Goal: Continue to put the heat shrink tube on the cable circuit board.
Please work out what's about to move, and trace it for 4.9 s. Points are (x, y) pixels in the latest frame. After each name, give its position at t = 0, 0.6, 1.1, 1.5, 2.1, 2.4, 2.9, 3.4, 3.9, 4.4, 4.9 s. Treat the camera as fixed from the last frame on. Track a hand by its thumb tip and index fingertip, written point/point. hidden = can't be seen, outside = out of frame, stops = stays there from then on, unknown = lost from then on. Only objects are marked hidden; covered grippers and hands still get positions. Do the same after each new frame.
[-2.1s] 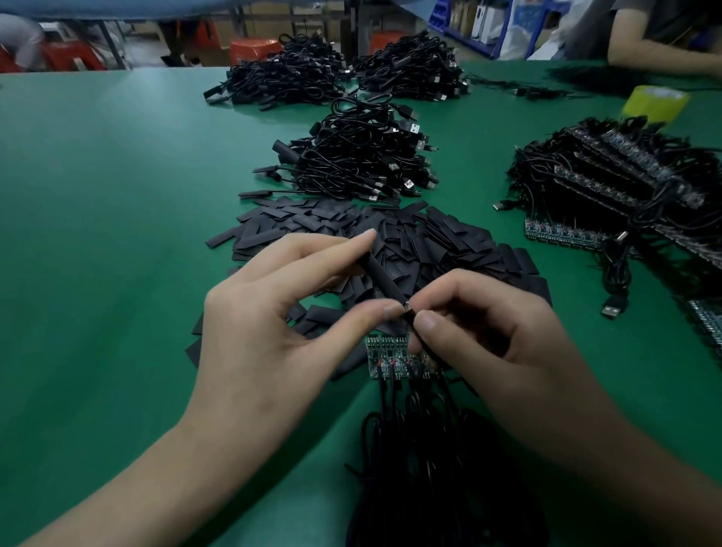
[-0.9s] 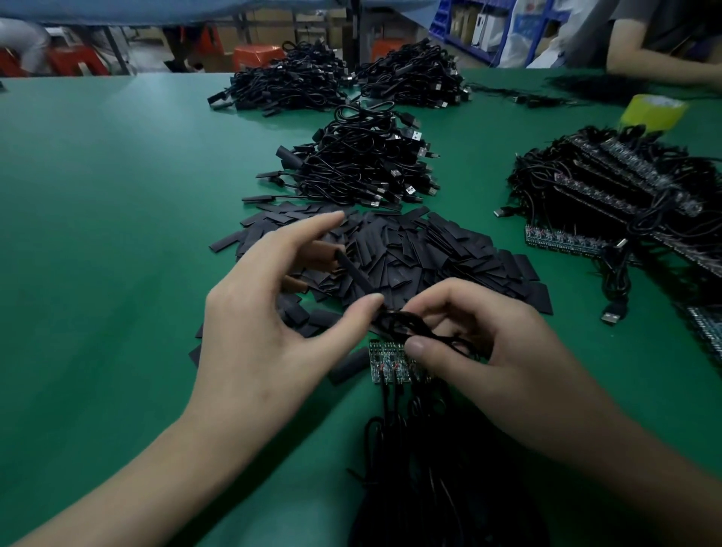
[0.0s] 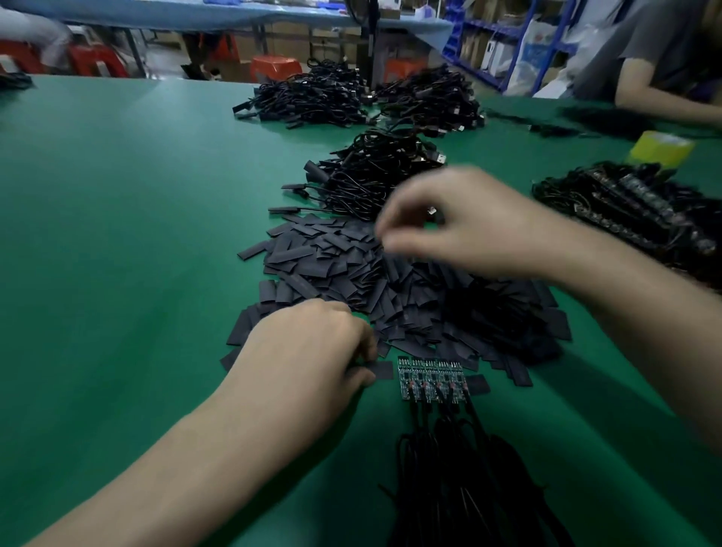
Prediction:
circuit board strip with black cables: (451, 460) (460, 454) (452, 453) (457, 462) (461, 472) stops
black USB cable with small circuit board: hidden (407, 443) (406, 447) (409, 454) (402, 418) (601, 329) (483, 361) (493, 364) (492, 363) (490, 367) (486, 353)
black heat shrink tube: hidden hidden hidden hidden (378, 375) (381, 372) (407, 364) (409, 328) (410, 346) (410, 348) (405, 333)
left hand: (386, 362)/(378, 340) (435, 355)/(426, 357) (434, 359)/(431, 360) (438, 365)/(440, 368) (437, 319)/(433, 316) (402, 384)/(401, 348) (418, 345)/(416, 359) (422, 343)/(416, 316) (424, 356)/(421, 331) (432, 358)/(425, 336) (424, 342)/(424, 320)
right hand: (378, 243)/(375, 238) (430, 357)/(432, 360) (441, 366)/(433, 373) (452, 375)/(447, 375) (424, 354)/(405, 371) (596, 244)/(557, 271) (436, 356)/(433, 367) (471, 315)/(454, 360) (451, 346)/(464, 390) (444, 353)/(459, 398) (460, 340)/(462, 339)

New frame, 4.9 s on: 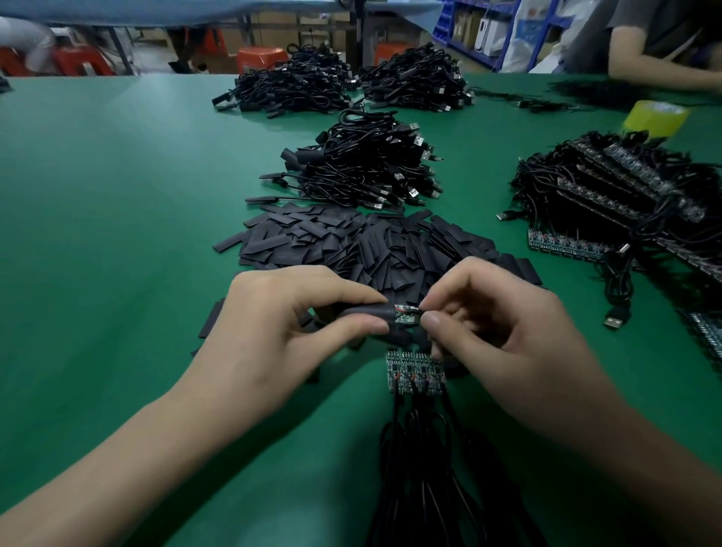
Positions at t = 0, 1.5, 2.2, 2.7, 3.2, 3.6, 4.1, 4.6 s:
circuit board strip with black cables: (429, 453) (429, 453) (429, 453) (425, 448) (415, 433) (413, 422) (412, 429) (415, 440)
black USB cable with small circuit board: (457, 333) (436, 336) (412, 329) (413, 108) (353, 137) stops
black USB cable with small circuit board: hidden hidden hidden hidden hidden (368, 420) (369, 426) (346, 408)
black heat shrink tube: (370, 316) (379, 288) (358, 273) (368, 99) (303, 160) stops
left hand: (386, 323)/(389, 301) (398, 319)/(367, 242) (376, 296)/(344, 221) (430, 392)/(403, 335) (405, 360)/(392, 341) (394, 341)/(388, 324) (394, 345)/(400, 336) (370, 305)/(362, 294)
right hand: (426, 320)/(427, 319) (414, 322)/(396, 325) (398, 343)/(392, 325) (407, 121)/(397, 102) (361, 181)/(349, 175) (397, 337)/(388, 346) (396, 341)/(389, 344) (380, 355)/(379, 315)

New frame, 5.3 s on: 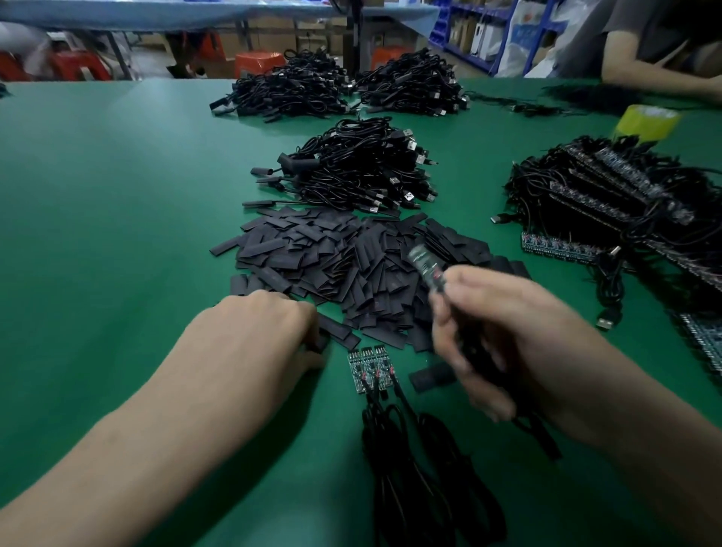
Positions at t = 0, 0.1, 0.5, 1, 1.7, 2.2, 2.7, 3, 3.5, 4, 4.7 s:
black USB cable with small circuit board: (479, 355) (458, 374) (455, 341) (463, 349) (473, 367) (477, 374) (468, 380) (470, 385) (470, 389) (455, 387) (422, 361)
black heat shrink tube: (317, 342) (320, 344) (371, 348) (383, 334) (366, 332) (371, 351) (382, 362) (384, 358) (388, 351) (388, 345) (356, 300)
left hand: (336, 344)/(313, 325) (331, 338)/(323, 317) (369, 336)/(382, 336) (393, 348)/(391, 314) (371, 340)/(376, 315) (382, 364)/(394, 331) (395, 372)/(405, 342) (392, 362)/(401, 335) (394, 354)/(404, 332) (394, 345)/(398, 315) (379, 315)/(348, 255)
right hand: (442, 293)/(447, 328) (417, 328)/(419, 360) (398, 334)/(398, 342) (437, 289)/(410, 339) (429, 333)/(470, 380) (433, 342)/(473, 385) (415, 356)/(444, 399) (418, 356)/(441, 401) (418, 348)/(427, 397) (418, 344)/(417, 381) (399, 375)/(396, 349)

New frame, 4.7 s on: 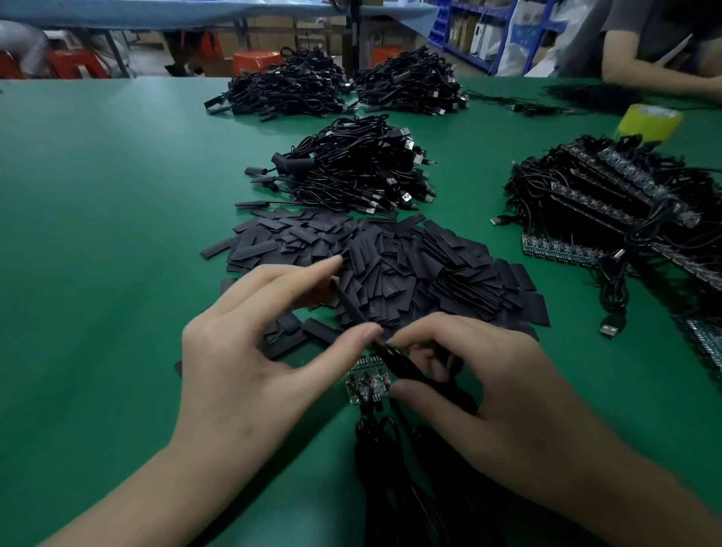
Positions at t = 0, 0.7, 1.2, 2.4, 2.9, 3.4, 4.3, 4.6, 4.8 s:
circuit board strip with black cables: (396, 460) (390, 451) (391, 439) (330, 457) (338, 477) stops
black USB cable with small circuit board: (417, 370) (365, 89) (332, 145) (332, 145) (332, 145) hidden hidden hidden hidden
black USB cable with small circuit board: hidden hidden hidden (385, 431) (454, 394) (473, 376) (472, 377) (463, 382) (460, 389)
black heat shrink tube: (350, 305) (312, 101) (282, 165) stops
black heat shrink tube: hidden hidden hidden hidden (340, 360) (341, 366) (359, 331) (359, 336) (360, 341)
left hand: (371, 322)/(339, 259) (416, 393)/(371, 342) (379, 361)/(378, 331) (408, 359)/(396, 348) (353, 290)/(370, 300) (370, 374)/(360, 353) (366, 345)/(360, 319) (363, 349)/(363, 328) (366, 354)/(362, 327)
right hand: (392, 386)/(390, 358) (357, 95)/(357, 84) (338, 165)/(333, 169) (348, 391)/(331, 389) (410, 307)/(400, 347) (419, 308)/(415, 353) (426, 320)/(434, 361) (416, 334)/(437, 379) (415, 343)/(436, 382)

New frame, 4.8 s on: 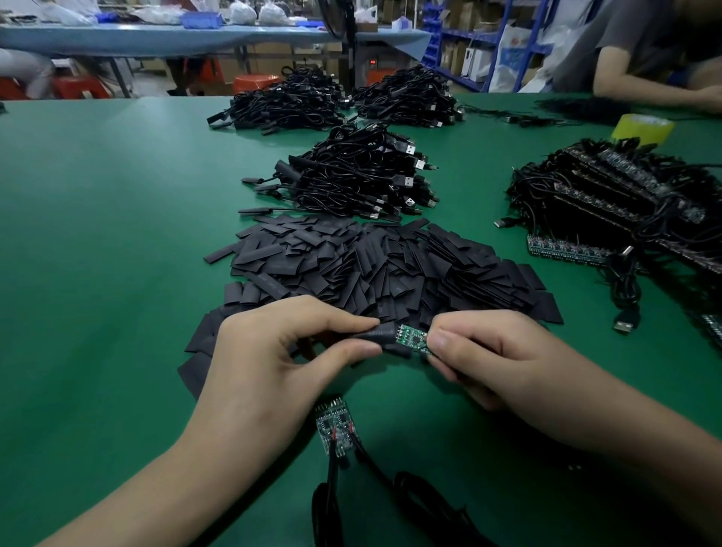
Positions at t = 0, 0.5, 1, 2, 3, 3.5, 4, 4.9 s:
black USB cable with small circuit board: (479, 383) (483, 386) (477, 373) (482, 350) (467, 356) (456, 357) (416, 348) (349, 127)
black heat shrink tube: (373, 335) (379, 347) (393, 364) (382, 340) (382, 310) (376, 315) (345, 293) (303, 144)
left hand: (380, 350)/(374, 323) (388, 363)/(391, 333) (403, 370)/(401, 346) (389, 344)/(396, 315) (409, 353)/(375, 253) unknown
right hand: (431, 337)/(452, 380) (429, 346)/(465, 388) (417, 351)/(421, 375) (425, 338)/(419, 334) (415, 340)/(414, 343) (404, 355)/(405, 338) (398, 371)/(408, 342) (311, 184)/(316, 184)

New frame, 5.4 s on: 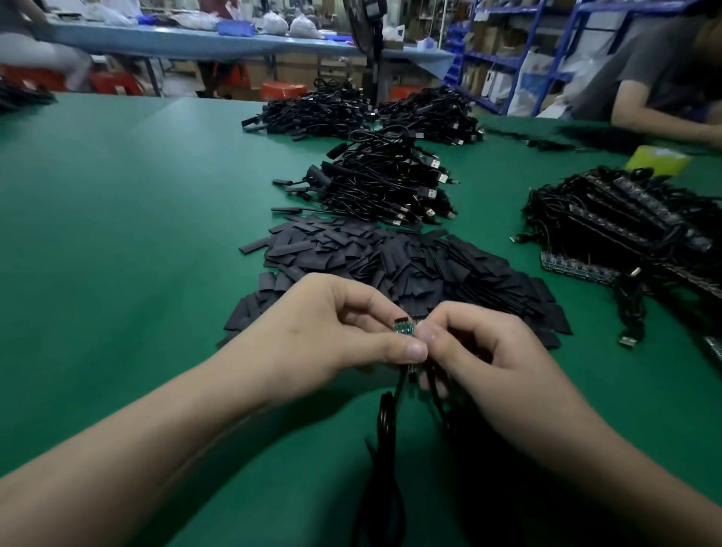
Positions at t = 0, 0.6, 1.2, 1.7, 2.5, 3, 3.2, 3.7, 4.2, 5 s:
circuit board strip with black cables: (386, 434) (387, 440) (381, 448) stops
black USB cable with small circuit board: (451, 429) (457, 442) (486, 416) (499, 420) (500, 419) (502, 403) (502, 402) (509, 413) (509, 420) (514, 424)
black heat shrink tube: hidden hidden hidden (357, 328) (417, 338) (404, 318) (393, 318) (395, 323) (396, 327) (399, 346)
left hand: (429, 358)/(418, 344) (418, 369)/(417, 361) (411, 355)/(408, 345) (364, 330)/(376, 315) (408, 334)/(413, 336) (409, 332)/(409, 306) (399, 332)/(400, 308) (401, 335)/(406, 319) (404, 339)/(410, 321) (407, 359)/(416, 333)
right hand: (414, 326)/(421, 366) (413, 336)/(415, 378) (468, 285)/(459, 329) (455, 309)/(432, 336) (436, 324)/(438, 352) (447, 301)/(433, 333) (437, 317)/(427, 324) (436, 321)/(434, 327) (433, 330)/(430, 335) (436, 337)/(433, 349)

